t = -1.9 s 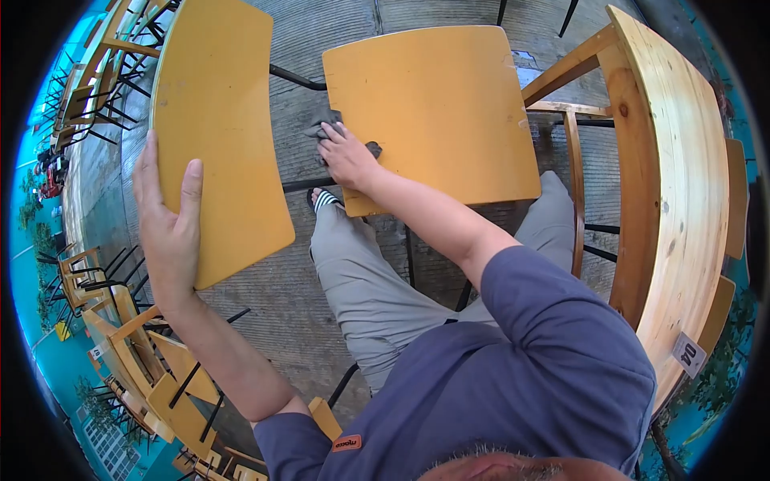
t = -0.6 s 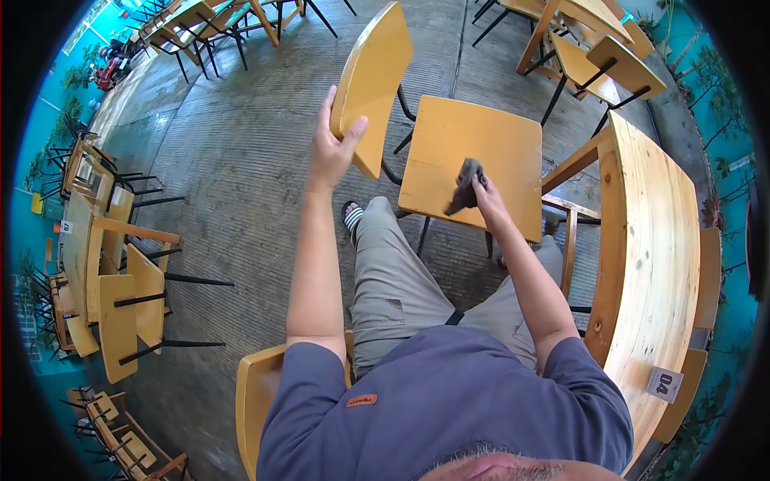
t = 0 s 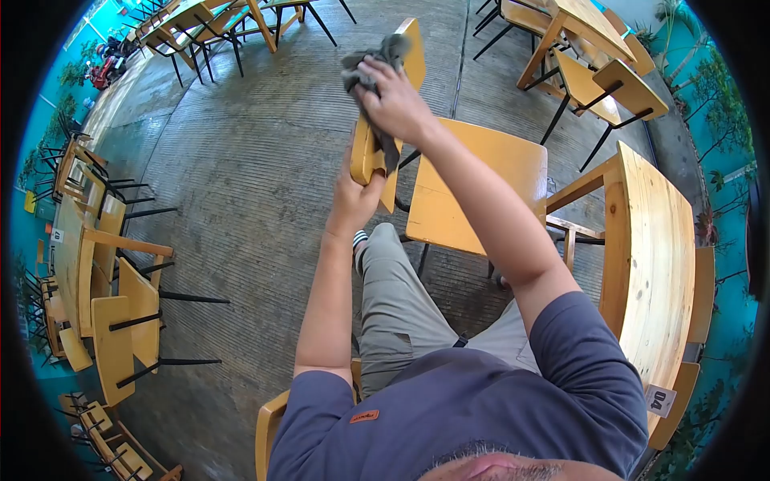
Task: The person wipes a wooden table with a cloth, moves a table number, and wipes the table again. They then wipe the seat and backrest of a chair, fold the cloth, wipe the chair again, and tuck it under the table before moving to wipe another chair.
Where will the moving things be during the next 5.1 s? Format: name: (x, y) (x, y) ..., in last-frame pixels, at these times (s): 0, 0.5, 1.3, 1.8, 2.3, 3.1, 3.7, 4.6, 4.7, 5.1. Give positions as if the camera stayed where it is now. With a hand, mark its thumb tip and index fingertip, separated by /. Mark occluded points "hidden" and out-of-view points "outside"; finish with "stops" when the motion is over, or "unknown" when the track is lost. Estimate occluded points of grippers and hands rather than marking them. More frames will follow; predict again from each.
dark gray cloth: (377, 79) (408, 46) (417, 77) (419, 50) (410, 65) (402, 146) (400, 64) (397, 126) (381, 151) (383, 115)
left hand: (382, 172)/(363, 132) (379, 170)/(360, 132) (383, 92)/(372, 82) (384, 89)/(378, 84) (374, 83)/(366, 84) (366, 81)/(356, 85) (374, 69)/(375, 83) (367, 77)/(362, 84) (359, 74)/(362, 88) (281, 118)/(327, 106)
right hand: (358, 90)/(361, 66) (403, 36)/(413, 32) (416, 62)/(423, 60) (418, 34)/(425, 28) (397, 48)/(409, 35) (396, 145)/(408, 133) (375, 49)/(405, 28) (381, 126)/(396, 112) (369, 160)/(388, 124) (355, 114)/(370, 73)

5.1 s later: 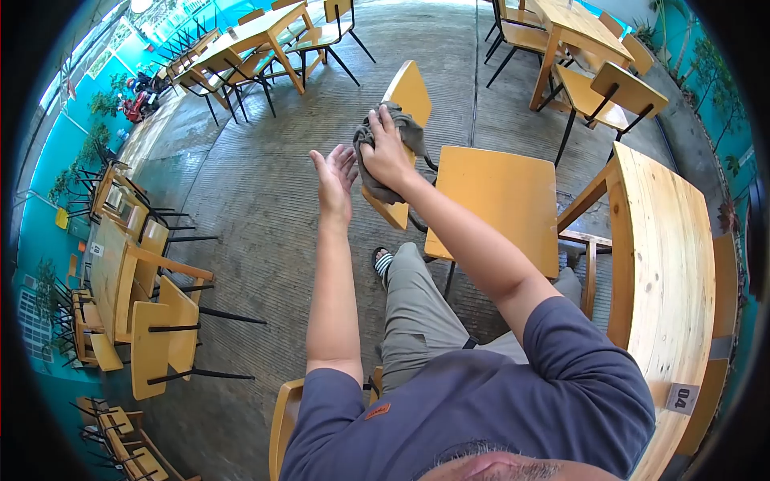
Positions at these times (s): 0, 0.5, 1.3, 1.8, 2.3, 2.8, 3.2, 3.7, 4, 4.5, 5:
dark gray cloth: (386, 147) (401, 187) (418, 130) (484, 178) (481, 195) (543, 243) (525, 266) (663, 347) (653, 352) (661, 340) (656, 346)
left hand: (308, 153)/(344, 143) (382, 123)/(368, 122) (393, 135)/(374, 121) (394, 134)/(378, 123) (394, 135)/(380, 121) (390, 137)/(377, 121) (387, 137)/(379, 126) (400, 137)/(383, 118) (519, 170)/(505, 154) (670, 226)/(670, 210) (680, 266)/(687, 249)
right hand: (364, 148)/(373, 115) (385, 190)/(394, 165) (403, 142)/(414, 124) (490, 192)/(494, 175) (465, 228)/(470, 206) (530, 264)/(543, 250) (534, 256)/(528, 256) (679, 345)/(687, 333) (631, 361)/(651, 346) (629, 364)/(651, 342) (628, 376)/(651, 349)

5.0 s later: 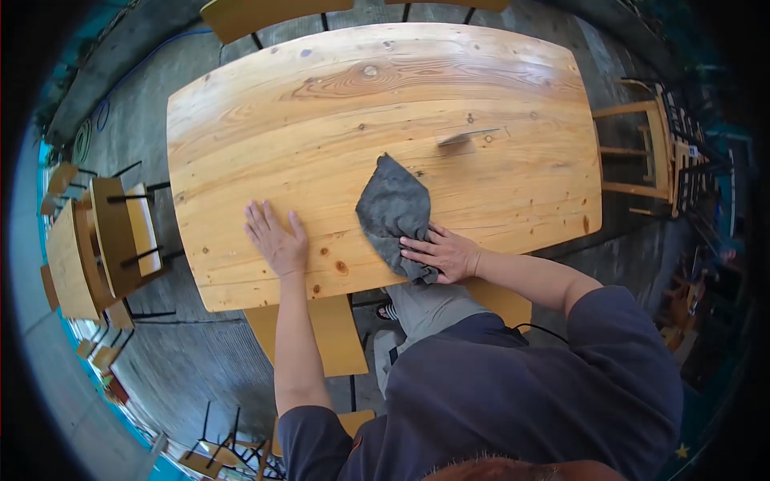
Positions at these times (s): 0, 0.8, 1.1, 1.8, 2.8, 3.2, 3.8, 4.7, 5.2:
dark gray cloth: (396, 216) (410, 220) (415, 224) (482, 311) (475, 336) (474, 340) (494, 323) (477, 336) (524, 308)
left hand: (291, 213)/(263, 200) (292, 213)/(266, 200) (292, 213)/(264, 202) (293, 211)/(265, 203) (389, 329)/(398, 324) (457, 318)/(456, 301) (471, 287)/(469, 269) stops
right hand: (436, 277)/(405, 250) (430, 282)/(413, 253) (426, 275)/(416, 250) (464, 330)/(476, 320) (467, 333)/(472, 335) (453, 338)/(461, 340) (473, 317)/(488, 318) (458, 338)/(472, 342) (518, 305)/(527, 308)

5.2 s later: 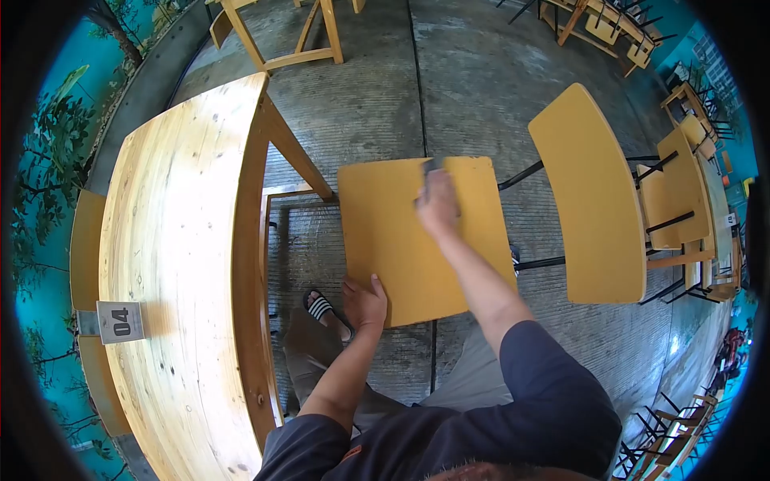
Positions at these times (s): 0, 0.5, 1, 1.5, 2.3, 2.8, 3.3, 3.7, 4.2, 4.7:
dark gray cloth: (432, 178) (471, 176) (373, 187) (369, 214) (385, 296) (468, 281) (475, 194) (473, 167) (408, 302) (398, 302)
left hand: (375, 276)/(348, 277) (372, 278)/(346, 279) (373, 278)/(346, 277) (371, 277)/(345, 275) (358, 287)/(340, 276) (364, 299)/(351, 300) (365, 288)/(354, 290) (365, 288)/(356, 288) (360, 289)/(347, 290) (392, 317)/(385, 306)
right hand: (424, 190)/(434, 172) (469, 191)/(478, 170) (386, 198)/(377, 179) (370, 226)/(362, 207) (391, 313)/(384, 290) (463, 302)/(479, 277) (482, 209)/(486, 186) (482, 182)/(483, 163) (412, 310)/(407, 292) (425, 286)/(399, 280)

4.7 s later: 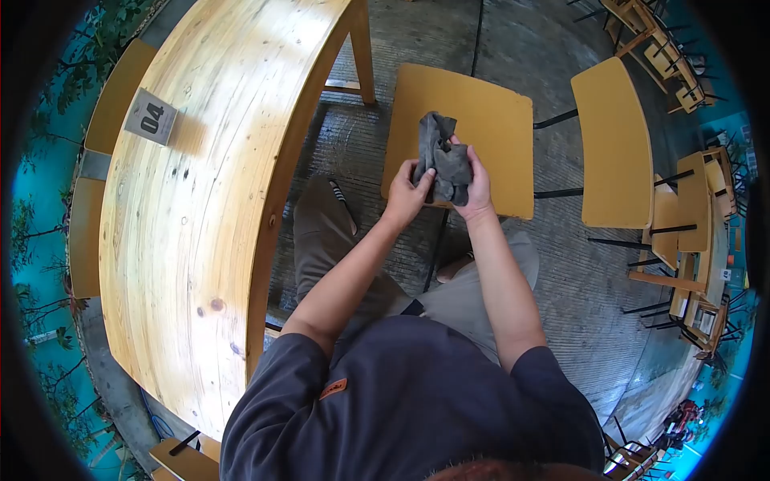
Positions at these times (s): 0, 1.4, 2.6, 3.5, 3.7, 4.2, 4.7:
dark gray cloth: (442, 159) (436, 151) (426, 163) (508, 146) (508, 134) (513, 169) (443, 185)
left hand: (432, 172)/(425, 165) (440, 168)/(444, 148) (432, 188)/(431, 165) (447, 140)/(437, 137) (455, 97)/(448, 102) (471, 53)/(473, 63) (399, 107)/(400, 114)

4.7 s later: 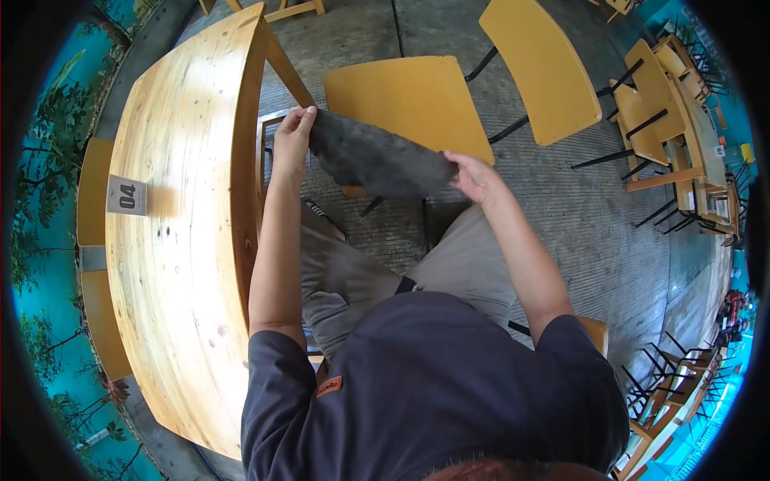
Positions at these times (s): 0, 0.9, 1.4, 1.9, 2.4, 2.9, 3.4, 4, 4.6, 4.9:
dark gray cloth: (380, 160) (409, 137) (475, 114) (432, 146) (441, 101) (447, 87) (466, 123) (553, 67) (508, 0) (517, 11)
left hand: (314, 110)/(318, 115) (373, 109)/(369, 109) (408, 162)/(406, 157) (374, 158)/(356, 144) (380, 156)/(357, 140) (382, 156)/(359, 139) unknown
right hand: (441, 157)/(435, 151) (427, 102)/(432, 111) (477, 93)/(479, 88) (415, 154)/(426, 130) (435, 100)/(444, 85) (445, 89)/(455, 77) (483, 106)/(466, 115) (565, 61)/(582, 51) outside (519, 5)/outside

